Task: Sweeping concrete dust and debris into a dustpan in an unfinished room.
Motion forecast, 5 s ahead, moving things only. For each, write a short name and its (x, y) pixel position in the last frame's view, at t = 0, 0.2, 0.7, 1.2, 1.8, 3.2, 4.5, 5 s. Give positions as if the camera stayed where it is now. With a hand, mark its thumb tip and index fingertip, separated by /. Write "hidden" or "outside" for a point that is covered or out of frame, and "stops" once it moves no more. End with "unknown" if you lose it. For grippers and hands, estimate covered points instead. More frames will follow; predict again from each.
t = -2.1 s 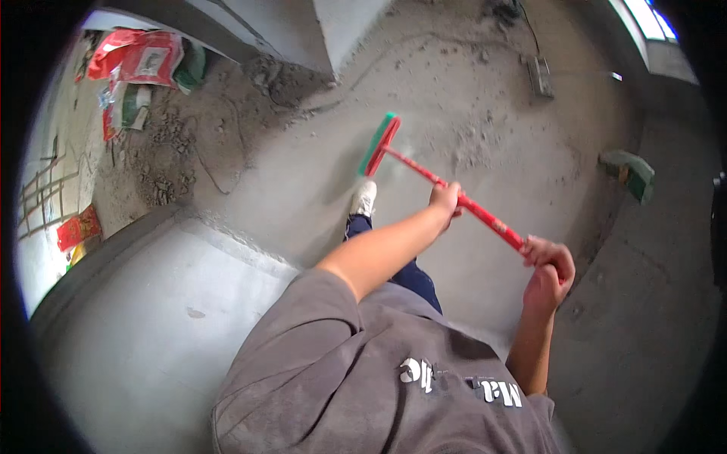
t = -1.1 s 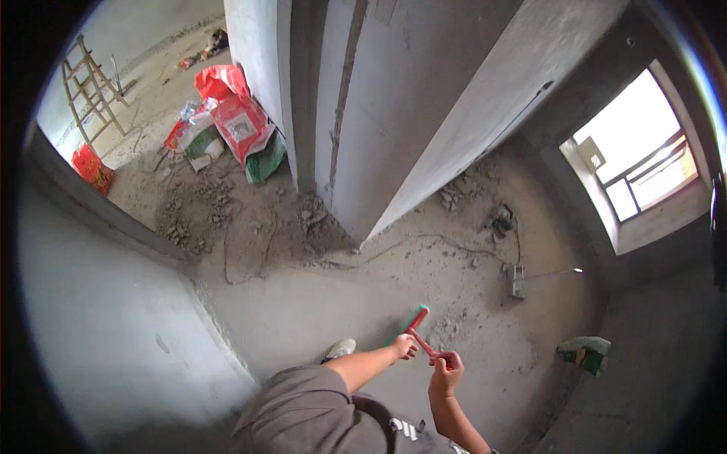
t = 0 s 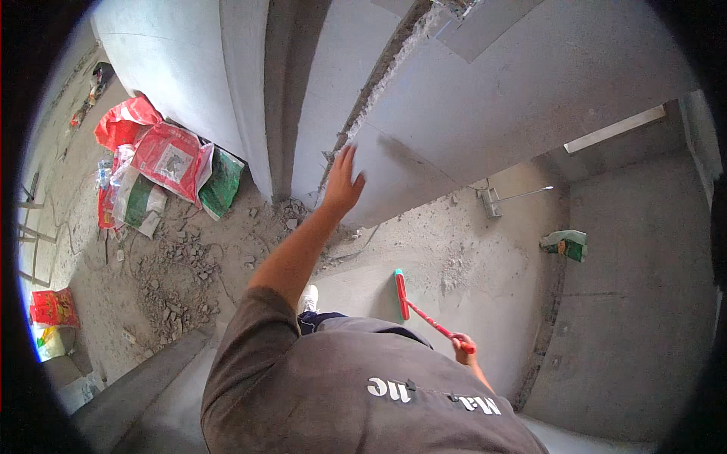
red broom with green bristles: (427, 319) (421, 319) (418, 321) (415, 316) (410, 318) (306, 300) (329, 320) (330, 320)
left hand: (361, 175)/(352, 147) (421, 106)/(408, 72) (404, 169)/(389, 134) (282, 317)/(278, 314) (311, 305)/(311, 302) (329, 331)/(312, 322) (318, 332)/(320, 335) (318, 334)/(320, 337)
right hand: (453, 341)/(452, 339) (437, 346)/(439, 341) (432, 351)/(435, 347) (438, 348)/(440, 341) (433, 347)/(432, 338) (308, 297)/(312, 300) (338, 199)/(332, 192) (337, 203)/(332, 195)

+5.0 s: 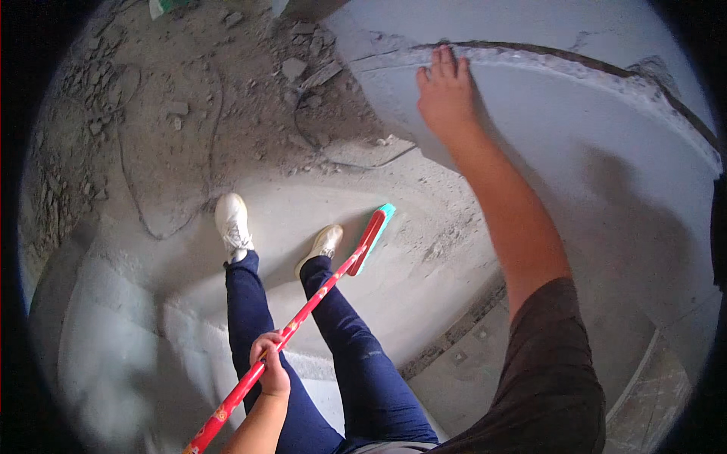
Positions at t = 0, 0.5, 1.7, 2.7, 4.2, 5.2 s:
red broom with green bristles: (301, 316) (306, 316) (438, 403) (448, 425) (494, 389) (528, 338)
left hand: (273, 344)/(275, 347) (274, 342)/(279, 342) (407, 425)/(417, 419) outside/(418, 449) (454, 361)/(457, 357) (498, 315)/(496, 313)
right hand: (429, 84)/(428, 63) (435, 94)/(440, 73) (452, 352)/(450, 349) (344, 408)/(341, 400) (520, 421)/(524, 417) (559, 373)/(559, 368)

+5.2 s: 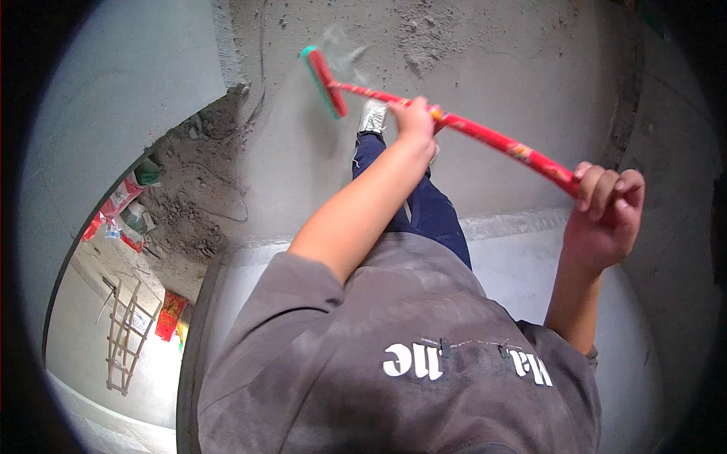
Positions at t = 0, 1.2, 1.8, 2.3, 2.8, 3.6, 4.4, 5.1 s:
red broom with green bristles: (437, 115) (369, 135) (510, 89) (313, 126) outside outside outside outside
left hand: (420, 99)/(412, 99) (345, 123)/(342, 126) (484, 78)/(477, 77) (303, 127)/(301, 127) outside outside (451, 17)/(449, 20) outside
right hand: (617, 201)/(613, 180) (464, 128)/(457, 133) (682, 206)/(672, 190) (360, 67)/(363, 104) unknown

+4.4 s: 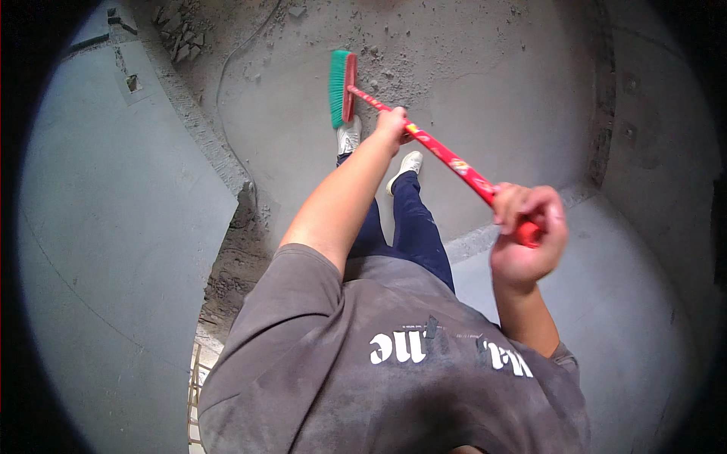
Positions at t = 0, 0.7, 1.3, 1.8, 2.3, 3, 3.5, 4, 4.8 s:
red broom with green bristles: (416, 133) (329, 79) (328, 112) (440, 110) (347, 52) (423, 77) (459, 123) (438, 101) (532, 155)
left hand: (403, 115)/(402, 117) (315, 70)/(318, 73) (315, 100)/(313, 102) (425, 99)/(417, 99) (327, 42)/(326, 44) (399, 66)/(387, 56) (466, 137)/(441, 116) (412, 86)/(404, 77) (456, 134)/(455, 139)
right hand: (564, 208)/(533, 209) (463, 74)/(428, 85) (523, 154)/(484, 165) (618, 207)/(594, 207) (499, 84)/(467, 86) (568, 206)/(553, 201) (570, 253)/(565, 252) (530, 192)/(522, 187) (595, 297)/(591, 288)

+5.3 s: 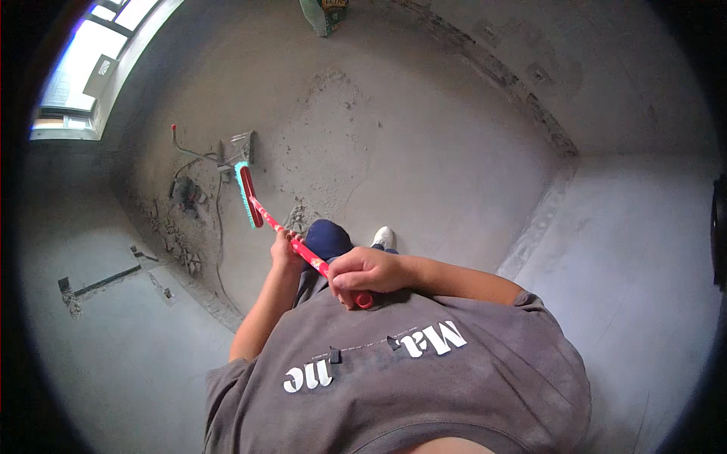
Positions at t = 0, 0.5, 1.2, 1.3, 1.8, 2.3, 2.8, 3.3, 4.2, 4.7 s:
red broom with green bristles: (286, 236) (319, 117) (327, 77) (328, 80) (332, 132) (265, 232) (259, 224) (273, 140) (274, 200) (281, 119)
left hand: (287, 227)/(289, 233) (322, 118)/(320, 122) (326, 81)/(331, 83) (331, 85)/(334, 86) (333, 128)/(337, 126) (276, 235)/(279, 232) (265, 229)/(271, 225) (285, 139)/(290, 140) (276, 209)/(280, 210) (293, 121)/(295, 121)
right hand: (337, 287)/(341, 297) (387, 101)/(380, 106) (403, 54)/(403, 57) (404, 37)/(405, 40) (352, 40)/(337, 45) (284, 209)/(279, 211) (256, 208)/(255, 206) (265, 112)/(269, 116) (279, 171)/(278, 172) (284, 63)/(296, 62)

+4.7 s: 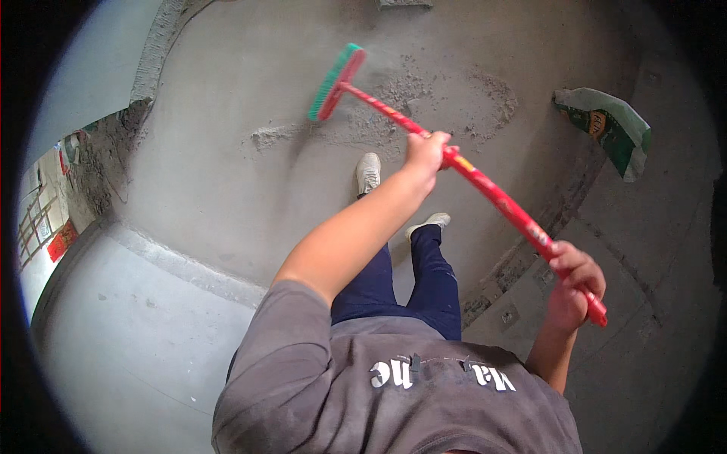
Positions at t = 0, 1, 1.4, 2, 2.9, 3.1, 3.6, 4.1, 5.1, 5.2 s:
red broom with green bristles: (445, 152) (440, 191) (347, 198) (377, 217) (400, 269) (408, 252) (504, 261) (487, 238) (461, 294) (459, 308)
left hand: (438, 135)/(437, 136) (433, 167)/(435, 168) (329, 172)/(331, 172) (362, 193)/(363, 198) (372, 242)/(370, 244) (379, 225)/(378, 226) (468, 225)/(467, 228) (449, 196)/(446, 201) (442, 247)/(438, 245) (447, 261)/(445, 256)
right hand: (572, 289)/(562, 280) (567, 322)/(564, 314) (417, 253)/(417, 251) (483, 282)/(482, 275) (470, 314)/(469, 311) (470, 294)/(470, 293) (575, 355)/(572, 347) (541, 311)/(543, 308) (471, 382)/(477, 382) (451, 392)/(458, 392)

